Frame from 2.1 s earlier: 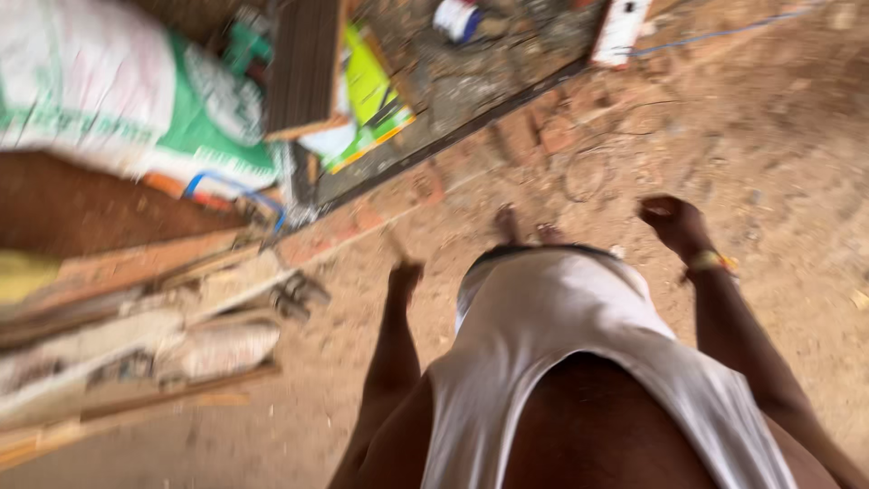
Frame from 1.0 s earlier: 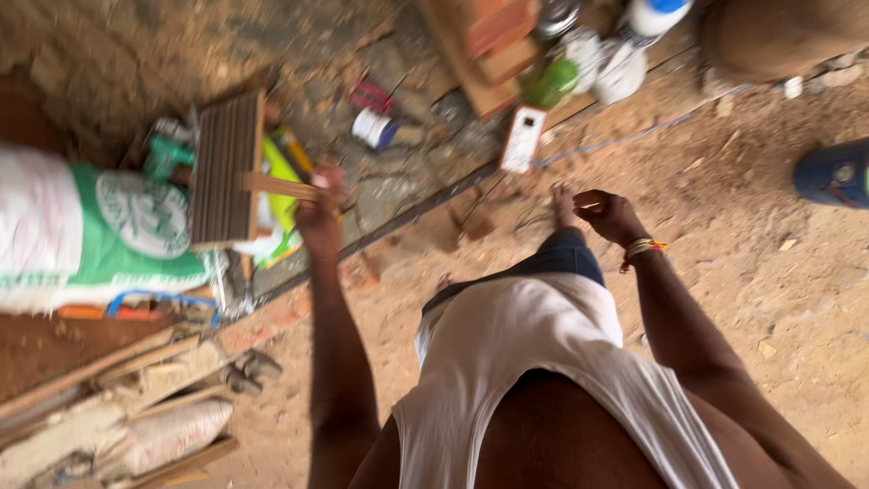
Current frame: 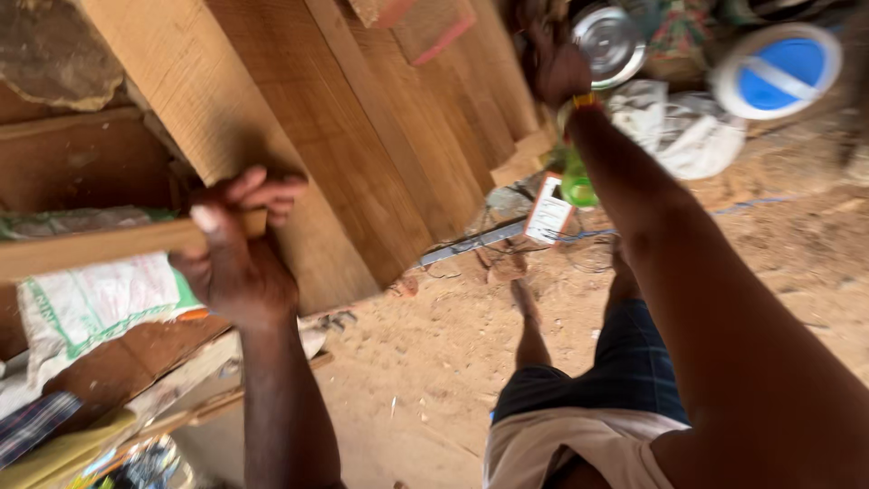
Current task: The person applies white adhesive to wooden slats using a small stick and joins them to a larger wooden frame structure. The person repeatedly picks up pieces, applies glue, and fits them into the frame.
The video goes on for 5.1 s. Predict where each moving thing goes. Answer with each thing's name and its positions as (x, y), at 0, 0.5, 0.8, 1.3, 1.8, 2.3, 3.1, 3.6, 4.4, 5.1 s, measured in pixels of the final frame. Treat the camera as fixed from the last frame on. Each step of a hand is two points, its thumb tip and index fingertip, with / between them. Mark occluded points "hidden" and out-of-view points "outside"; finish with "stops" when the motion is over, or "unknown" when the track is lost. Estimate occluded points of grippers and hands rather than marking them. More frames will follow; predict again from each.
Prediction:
thin wooden glue stick: (109, 244) (68, 186) (149, 151) (232, 115) (681, 189) outside hidden hidden hidden hidden
dark wooden club mallet: hidden hidden (525, 73) (763, 369) outside outside hidden hidden hidden hidden
left hand: (199, 210)/(249, 191) (198, 153)/(246, 134) (232, 119)/(283, 108) (308, 132)/(334, 111) (675, 221)/(667, 235) outside unknown
right hand: (528, 55)/(534, 24) outside (580, 137)/(577, 138) (739, 474)/(776, 436) (806, 482)/outside outside unknown

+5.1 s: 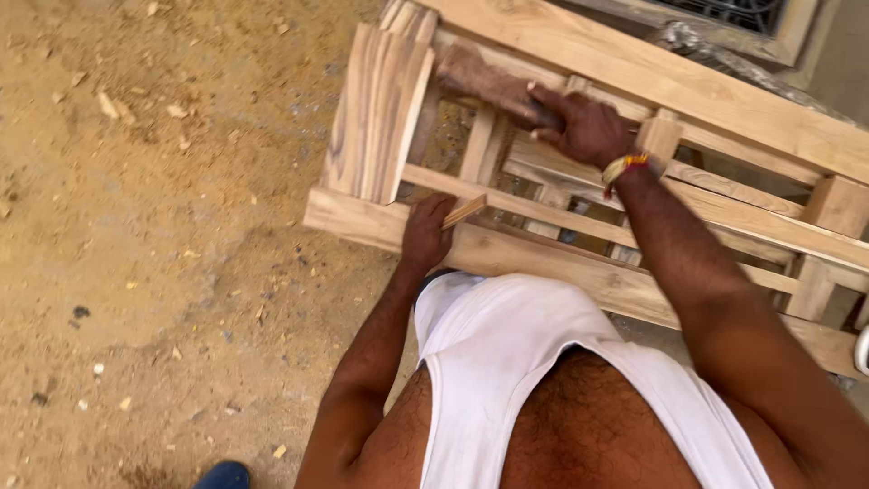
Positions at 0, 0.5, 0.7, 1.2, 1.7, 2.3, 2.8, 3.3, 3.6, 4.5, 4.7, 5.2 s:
thin wooden glue stick: (464, 211) (513, 190) (623, 182) (800, 210) outside outside (866, 279) (775, 251) (735, 308) (722, 331) (715, 329) (790, 286)
dark wooden club mallet: (502, 90) (698, 254) (745, 318) (734, 459) (847, 459) outside outside outside outside outside stops
long wooden rail with mortises: (665, 79) (665, 79) (665, 79) (665, 79) (665, 79) (665, 79) (665, 79) (665, 79) (665, 79) (665, 79) (858, 179) outside
left hand: (449, 224)/(452, 200) (516, 188)/(534, 176) (626, 187)/(644, 185) (793, 232)/(810, 231) (846, 281)/(853, 276) (851, 287)/(861, 276) (848, 300)/(862, 290) (768, 271)/(779, 264) (726, 326)/(742, 323) (723, 339)/(725, 327) (717, 342)/(717, 328) (790, 301)/(782, 296)
right hand: (535, 138)/(539, 87) (688, 288)/(724, 252) (716, 351)/(773, 324) outside/(761, 480) (822, 481)/(842, 482) outside outside outside outside outside outside outside

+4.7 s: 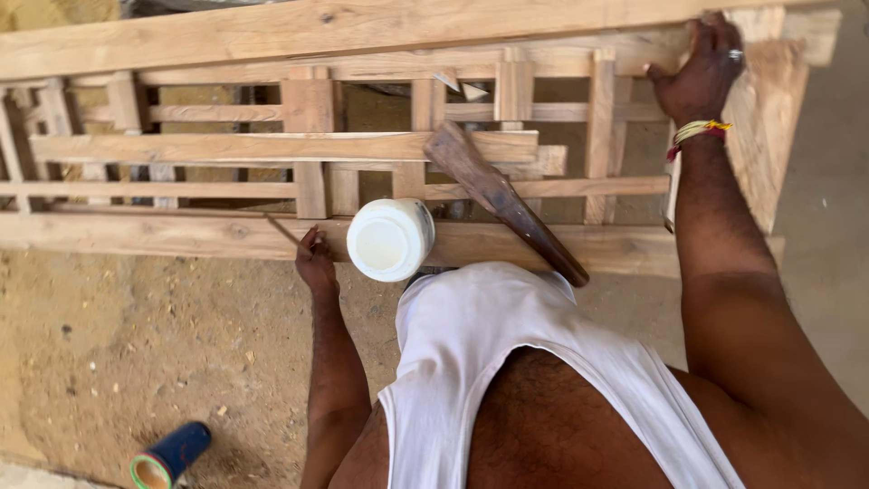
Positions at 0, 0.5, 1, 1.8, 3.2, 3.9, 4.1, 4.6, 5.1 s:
thin wooden glue stick: (282, 230) (312, 168) (376, 33) (395, 21) (391, 150) (392, 140) (392, 144) (377, 116) (343, 23)
long wooden rail with mortises: (353, 27) (434, 51) (438, 32) (460, 24) (496, 26) (461, 32) (453, 48) (440, 43) (443, 45)
left hand: (321, 242)/(319, 228) (327, 182)/(318, 180) (370, 68)/(358, 34) (366, 56)/(373, 3) (363, 169)/(366, 140) (373, 166)/(375, 143) (373, 168)/(376, 145) (350, 136)/(357, 116) (324, 52)/(311, 17)
right hand: (648, 73)/(692, 27) (515, 96)/(497, 26) (491, 67)/(487, 10) (496, 52)/outside (499, 61)/(492, 4) (494, 62)/(484, 11) (493, 60)/(489, 10) (502, 76)/(490, 15) (514, 77)/(498, 23)

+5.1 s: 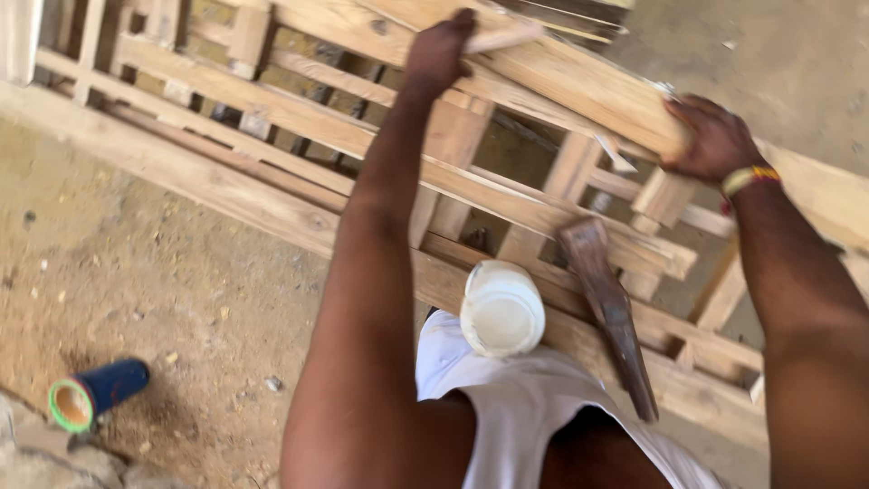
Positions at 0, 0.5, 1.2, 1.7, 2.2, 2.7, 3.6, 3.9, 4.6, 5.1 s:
thin wooden glue stick: (502, 38) (535, 57) (570, 64) (576, 42) (587, 35) (603, 133) (641, 376) (796, 403) (817, 409) outside
long wooden rail with mortises: (584, 84) (569, 86) (563, 83) (614, 93) (589, 82) (664, 73) (664, 73) (664, 73) hidden hidden
left hand: (466, 59)/(471, 19) (489, 47)/(486, 49) (519, 65)/(520, 52) (526, 62)/(542, 37) (551, 78)/(572, 28) (425, 102)/(421, 60) (597, 394)/(611, 377) (578, 415)/(590, 390) (569, 431)/(573, 412) (691, 456)/(714, 426)
right hand: (666, 166)/(673, 102) (684, 171)/(677, 115) (706, 167)/(719, 143) (760, 179)/(804, 132) (778, 290)/(846, 279) outside (628, 487)/(613, 431) (723, 413)/(710, 400) (761, 417)/(772, 417) (842, 417)/(850, 416)

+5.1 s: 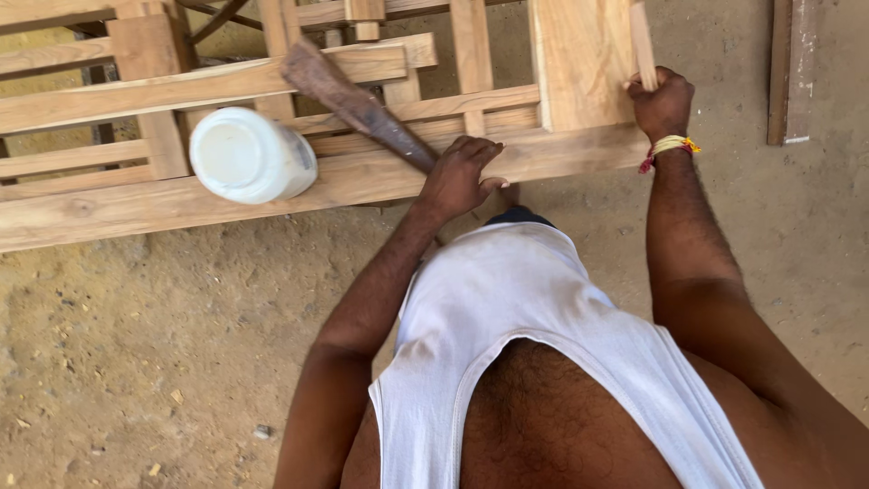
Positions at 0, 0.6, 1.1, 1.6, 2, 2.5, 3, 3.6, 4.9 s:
thin wooden glue stick: (642, 43) (660, 96) (643, 141) (645, 147) (673, 107) (591, 106) (613, 125) (622, 139) (710, 86)
wide wooden panel with tenons: (587, 61) (587, 61) (587, 61) (587, 61) (587, 61) (587, 61) (587, 61) (587, 61) (616, 82)
long wooden rail with mortises: (333, 179) (382, 156) (383, 175) (379, 173) (380, 174) (378, 173) (385, 167) (392, 174) (265, 250)
left hand: (503, 187)/(498, 146) (523, 108)/(550, 73) (518, 97)/(537, 70) (506, 99)/(536, 56) (507, 103)/(526, 47) (520, 113)/(548, 51) (520, 120)/(546, 60) (518, 109)/(541, 61) (531, 109)/(537, 63)
right hand: (630, 85)/(637, 81) (650, 120)/(647, 130) (620, 167)/(631, 172) (623, 176)/(633, 180) (653, 133)/(653, 138) (591, 140)/(597, 137) (608, 151)/(606, 144) (614, 163)/(610, 156) (678, 115)/(676, 113)

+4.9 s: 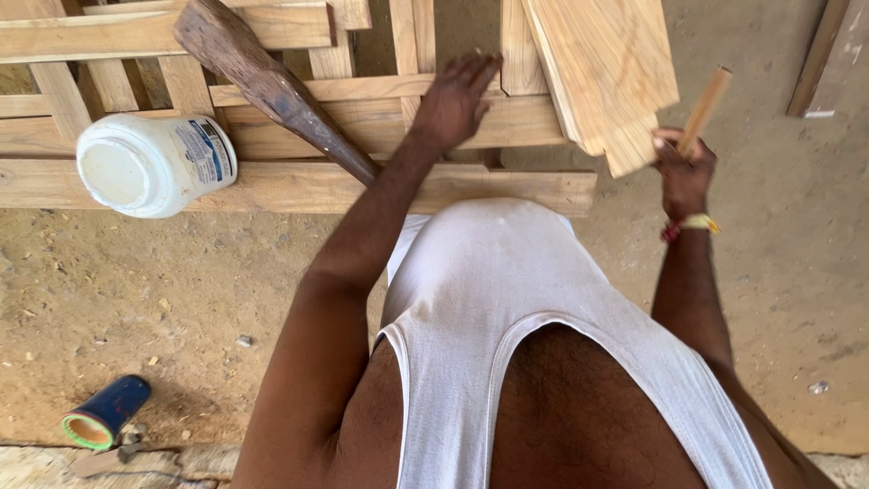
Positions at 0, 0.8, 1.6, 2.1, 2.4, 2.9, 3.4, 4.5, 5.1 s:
thin wooden glue stick: (703, 110) (690, 162) outside (23, 201) (63, 197) (35, 141) (151, 145) (193, 267) (191, 290)
wide wooden panel with tenons: (607, 71) (552, 93) (11, 340) (247, 427) (291, 407) (269, 393) (195, 381) (183, 382) (205, 357)
left hand: (490, 106)/(500, 54) (565, 58)/(562, 38) (121, 407)/(98, 334) (312, 427)/(301, 399) (323, 391)/(318, 370) (303, 380)/(301, 360) (237, 373)/(243, 354) (272, 378)/(255, 351) (264, 362)/(247, 331)
right hand: (659, 138)/(657, 134) (623, 217)/(611, 209) outside (29, 166)/(10, 179) (48, 191)/(57, 187) outside (168, 115)/(164, 108) (215, 230)/(192, 242) (258, 265)/(201, 293)

